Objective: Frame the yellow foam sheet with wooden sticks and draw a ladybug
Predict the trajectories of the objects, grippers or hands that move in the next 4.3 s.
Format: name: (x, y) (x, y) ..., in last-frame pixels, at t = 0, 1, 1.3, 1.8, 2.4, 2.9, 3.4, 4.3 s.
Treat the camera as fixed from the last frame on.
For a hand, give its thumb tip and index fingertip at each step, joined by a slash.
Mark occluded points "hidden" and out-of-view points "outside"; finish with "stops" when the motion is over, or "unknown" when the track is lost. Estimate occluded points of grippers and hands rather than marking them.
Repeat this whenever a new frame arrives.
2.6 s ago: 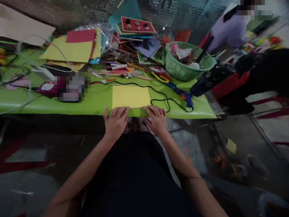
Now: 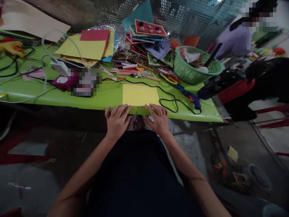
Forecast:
left hand: (129, 115)/(132, 105) (136, 114)/(142, 104) (136, 113)/(143, 105) (126, 115)/(128, 104) (129, 115)/(133, 105) (136, 115)/(141, 103) (139, 116)/(144, 104) (133, 115)/(137, 104)
right hand: (144, 117)/(145, 105) (153, 115)/(155, 104) (155, 115)/(155, 105) (145, 117)/(146, 104) (141, 115)/(139, 105) (155, 115)/(157, 103) (155, 116)/(157, 105) (147, 116)/(145, 105)

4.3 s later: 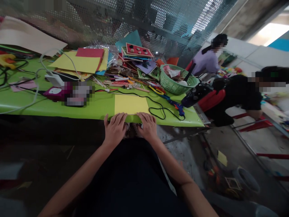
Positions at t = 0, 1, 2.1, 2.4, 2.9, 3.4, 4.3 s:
yellow foam sheet: (131, 104) (129, 110) (131, 111) (131, 111) (128, 108) (129, 107) (127, 103)
left hand: (125, 123)/(129, 113) (120, 118)/(119, 115) (119, 107)/(116, 99) (119, 108)/(116, 100) (110, 112)/(111, 106) (112, 118)/(113, 111) (114, 120)/(115, 112)
right hand: (138, 124)/(137, 113) (144, 125)/(142, 113) (139, 127)/(137, 115) (141, 125)/(137, 115) (142, 124)/(139, 110) (143, 126)/(143, 115) (143, 121)/(143, 111)

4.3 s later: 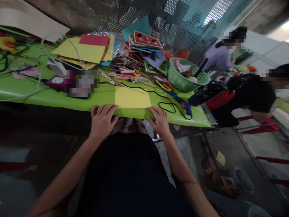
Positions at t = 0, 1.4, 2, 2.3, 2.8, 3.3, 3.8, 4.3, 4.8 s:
thin wooden stick: (136, 91) (134, 91) (135, 90) (142, 93) (147, 94) (149, 95) (156, 96) (143, 111) (142, 110)
left hand: (118, 114)/(119, 106) (125, 117)/(126, 107) (136, 119)/(137, 112) (132, 115)/(130, 114) (127, 107)/(123, 110) (118, 103)/(122, 104) (125, 101)/(129, 100) (122, 104)/(125, 103) (125, 114)/(128, 104)
right hand: (147, 117)/(148, 107) (142, 105)/(141, 98) (149, 97)/(146, 96) (156, 100)/(153, 99) (158, 101)/(155, 100) (160, 100)/(157, 99) (170, 99)/(166, 100) (157, 112)/(155, 113) (157, 111)/(155, 112)

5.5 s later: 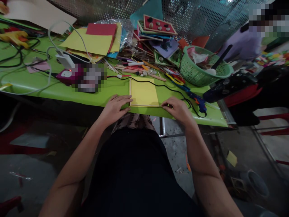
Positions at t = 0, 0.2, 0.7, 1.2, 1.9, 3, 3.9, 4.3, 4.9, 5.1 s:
thin wooden stick: (149, 106) (149, 106) (149, 106) (150, 106) (150, 106) (151, 103) (130, 92) (122, 88) stops
left hand: (129, 108)/(133, 101) (129, 107)/(133, 102) (130, 107)/(133, 104) (131, 104)/(133, 105) (131, 103)/(132, 106) (147, 102)/(150, 98) (136, 90)/(137, 92) (129, 86)/(129, 86) stops
right hand: (164, 106)/(162, 108) (164, 106)/(162, 108) (164, 106)/(161, 108) (163, 106)/(161, 108) (161, 106)/(160, 107) (162, 104)/(162, 106) (161, 76)/(159, 78) (145, 68)/(141, 61) (141, 68)/(144, 62) (140, 68)/(144, 63)

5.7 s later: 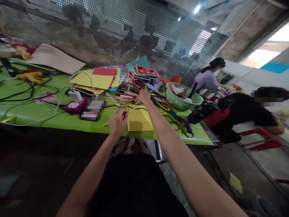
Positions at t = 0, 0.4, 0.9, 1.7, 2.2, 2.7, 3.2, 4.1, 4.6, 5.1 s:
thin wooden stick: (121, 116) (120, 115) (143, 105) (157, 112) (156, 112) (155, 115) (154, 115) (154, 118) stops
orange-handled cutting pliers: (137, 95) (144, 88) (165, 98) (165, 119) (163, 120) (163, 119) (161, 120) (162, 120) stops
left hand: (126, 113)/(127, 113) (127, 112)/(127, 113) (149, 104)/(149, 106) (158, 112)/(158, 112) (156, 113)/(156, 114) (155, 114)/(156, 114) (154, 115)/(155, 116) (153, 118)/(152, 121) (153, 120)/(152, 123) (154, 120)/(151, 125)
right hand: (138, 96)/(140, 92) (146, 88)/(145, 87) (164, 101)/(161, 99) (160, 126)/(157, 116) (159, 126)/(156, 116) (158, 125)/(155, 118) (157, 125)/(154, 120) stops

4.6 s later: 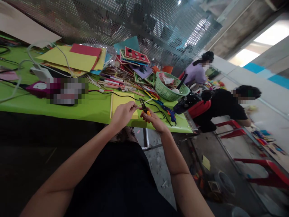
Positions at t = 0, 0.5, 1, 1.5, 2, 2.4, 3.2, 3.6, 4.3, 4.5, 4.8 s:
right hand: (142, 114)/(138, 109) (142, 115)/(139, 108) (144, 118)/(140, 111) (144, 118)/(140, 112) (144, 119)/(140, 112) (144, 118)/(140, 113) (144, 120)/(139, 112) (144, 118)/(141, 114) stops

